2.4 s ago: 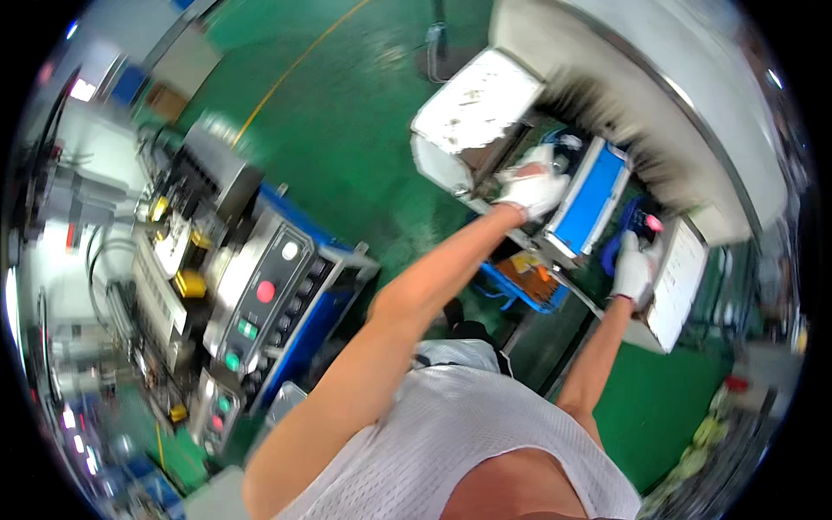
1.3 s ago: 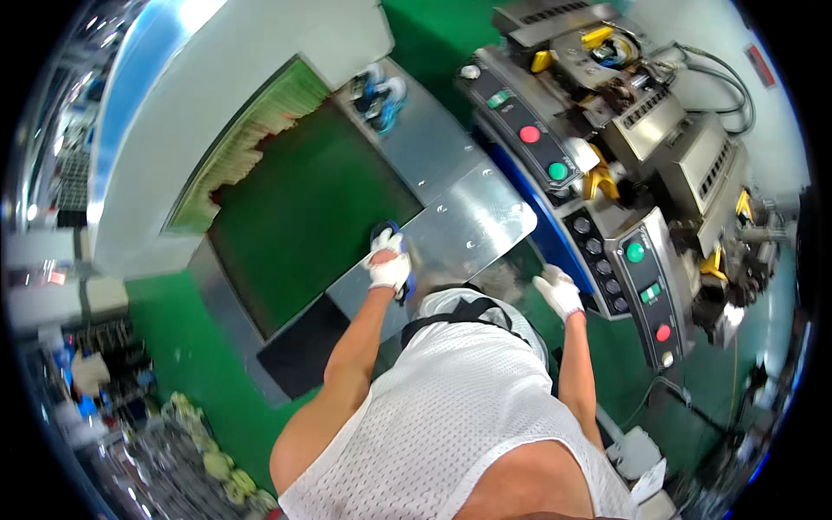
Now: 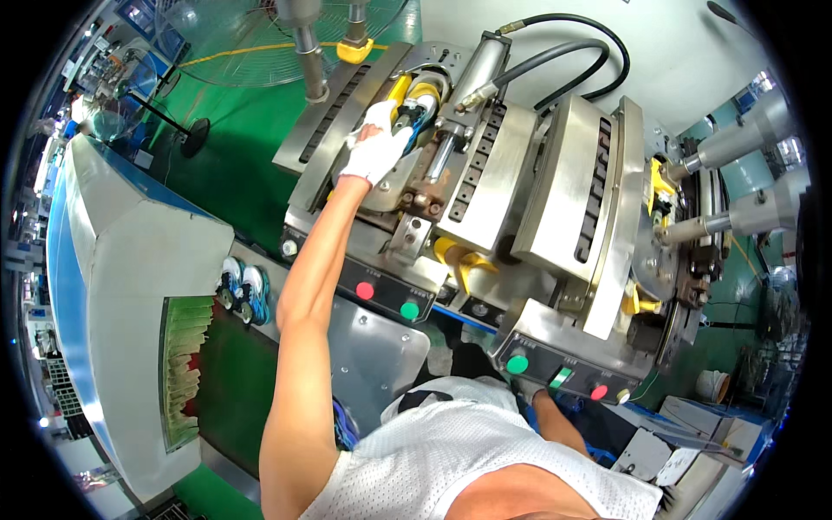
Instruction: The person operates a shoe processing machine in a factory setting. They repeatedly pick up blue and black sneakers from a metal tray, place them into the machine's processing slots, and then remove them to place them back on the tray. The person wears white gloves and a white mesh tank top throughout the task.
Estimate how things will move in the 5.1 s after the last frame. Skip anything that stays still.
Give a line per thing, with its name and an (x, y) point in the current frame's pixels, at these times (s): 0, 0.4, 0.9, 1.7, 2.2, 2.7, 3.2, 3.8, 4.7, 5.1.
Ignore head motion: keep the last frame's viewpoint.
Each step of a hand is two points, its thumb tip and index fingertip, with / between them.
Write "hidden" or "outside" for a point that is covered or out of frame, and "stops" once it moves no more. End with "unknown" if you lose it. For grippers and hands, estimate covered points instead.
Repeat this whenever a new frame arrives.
white, black and cyan sneaker: (416, 112) (417, 101) (297, 344) (321, 344) (305, 351) (461, 419) (628, 511) (646, 505) stops
white, black and cyan sneaker: (255, 294) (255, 294) (255, 294) (262, 285) (326, 381) (496, 458) outside outside stops
white, black and cyan sneaker: (230, 282) (230, 282) (230, 282) (230, 282) (230, 282) (230, 282) (230, 282) (230, 282) (230, 282) (218, 305)
left hand: (408, 130)/(393, 103) (420, 104)/(396, 86) (315, 354)/(294, 346) (337, 347)/(326, 337) (323, 356)/(309, 342) (446, 424)/(426, 391) (610, 511)/(625, 492) (605, 495)/(615, 478) (240, 346)/(223, 340) (235, 308)/(221, 311)
right hand: (513, 378)/(515, 377) (517, 382)/(518, 382) (473, 355)/(484, 343) (264, 289)/(277, 279) (355, 386)/(359, 367) (488, 459)/(501, 441) outside outside (489, 408)/(500, 394) (489, 442)/(506, 427)

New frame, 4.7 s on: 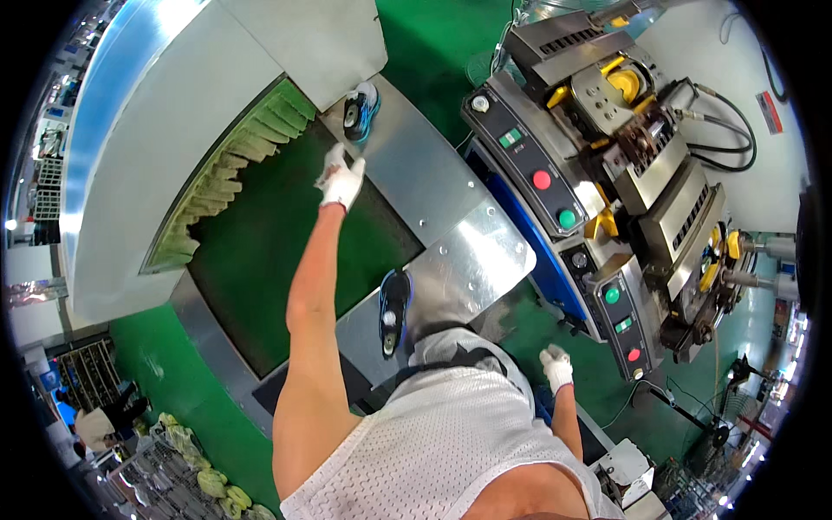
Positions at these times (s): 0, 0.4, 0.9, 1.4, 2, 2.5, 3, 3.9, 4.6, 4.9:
white, black and cyan sneaker: (360, 112) (356, 110) (461, 231) (483, 242) (484, 239) (482, 238) (486, 235) (587, 440) outside outside
white, black and cyan sneaker: hidden hidden (708, 252) (701, 243) (707, 267) (447, 280) (429, 237) (602, 438) (599, 517) (601, 515)
left hand: (361, 161)/(339, 145) (368, 125)/(340, 120) (461, 254)/(434, 229) (476, 251)/(441, 236) (481, 262)/(460, 254) (401, 257)/(395, 250) (461, 261)/(431, 233) (568, 427)/(596, 405) (584, 502)/(597, 495) (585, 502)/(595, 494)
right hand: (543, 353)/(551, 347) (543, 382)/(555, 376) (599, 303)/(610, 293) (693, 246)/(697, 254) (715, 266)/(714, 261) (456, 281)/(468, 266) (492, 250)/(521, 227) (572, 448)/(570, 446) outside outside

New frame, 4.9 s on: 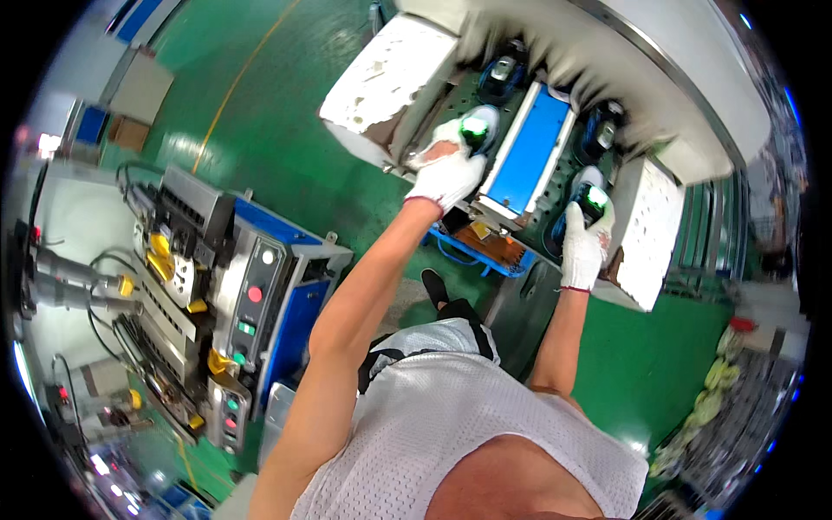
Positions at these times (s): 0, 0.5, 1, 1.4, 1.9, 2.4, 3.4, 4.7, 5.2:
white, black and cyan sneaker: (580, 208) (550, 225) hidden hidden hidden hidden hidden hidden hidden
white, black and cyan sneaker: (473, 135) (443, 145) hidden hidden hidden hidden hidden hidden hidden
left hand: (482, 157)/(465, 137) (390, 277)/(373, 257) (350, 481)/(354, 486) (349, 441)/(343, 447) (347, 442)/(343, 447) (350, 444)/(347, 449) (356, 446)/(355, 449) stops
right hand: (574, 205)/(605, 197) (402, 216)/(400, 194) (337, 327)/(332, 312) (328, 344)/(320, 327) (324, 335)/(325, 327) (352, 318)/(352, 307) (365, 319)/(367, 307) stops

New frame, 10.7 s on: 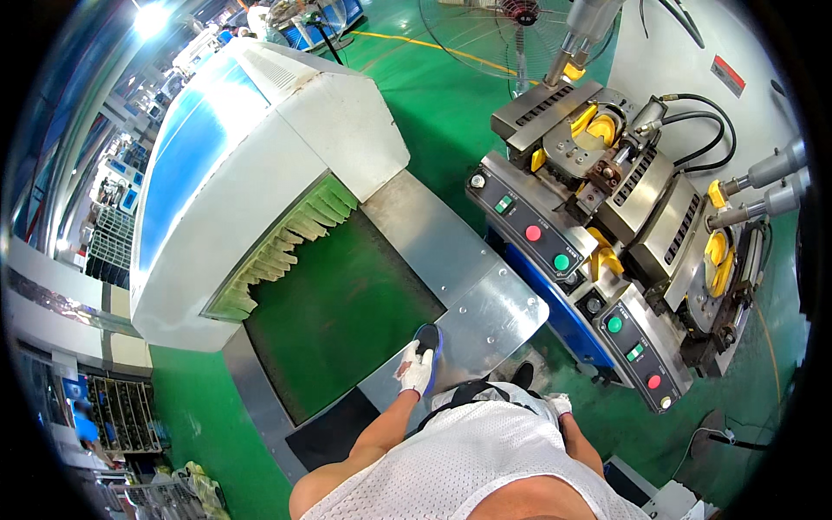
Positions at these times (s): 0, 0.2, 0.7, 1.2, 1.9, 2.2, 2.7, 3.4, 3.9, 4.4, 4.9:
left hand: (429, 352)/(416, 343) (429, 352)/(414, 345) (427, 352)/(413, 342) (427, 351)/(417, 346) (427, 351)/(416, 343) (428, 350)/(420, 343) (424, 350)/(417, 343) (420, 348)/(414, 343) (426, 348)/(423, 343) (418, 331)/(408, 319) (260, 269)/(254, 276)
right hand: (541, 396)/(547, 397) (539, 395)/(544, 396) (539, 396)/(544, 397) (539, 396)/(544, 398) (540, 395)/(545, 398) (538, 396)/(544, 397) (541, 397)/(546, 398) (562, 402)/(563, 403) (569, 389)/(569, 392) (523, 357)/(531, 351) (437, 281)/(440, 259)

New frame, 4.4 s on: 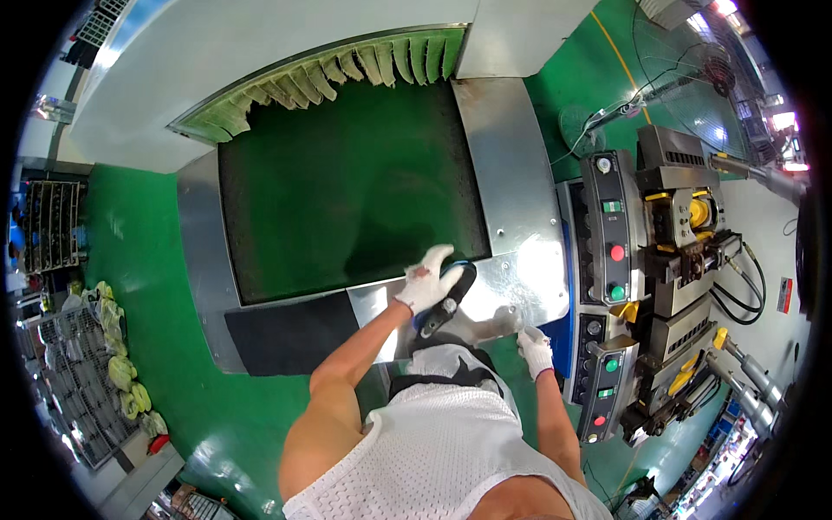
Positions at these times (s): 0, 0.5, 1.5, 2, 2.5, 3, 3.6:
left hand: (458, 268)/(448, 246) (273, 87)/(260, 93) (333, 76)/(324, 70) (344, 101)/(331, 87) (393, 244)/(384, 229) (452, 312)/(456, 284) (439, 313)/(433, 292)
right hand: (521, 335)/(527, 330) (489, 215)/(504, 194) (479, 195)/(499, 174) (475, 195)/(496, 171) (483, 247)/(495, 237) (512, 328)/(525, 313) (502, 331)/(532, 303)

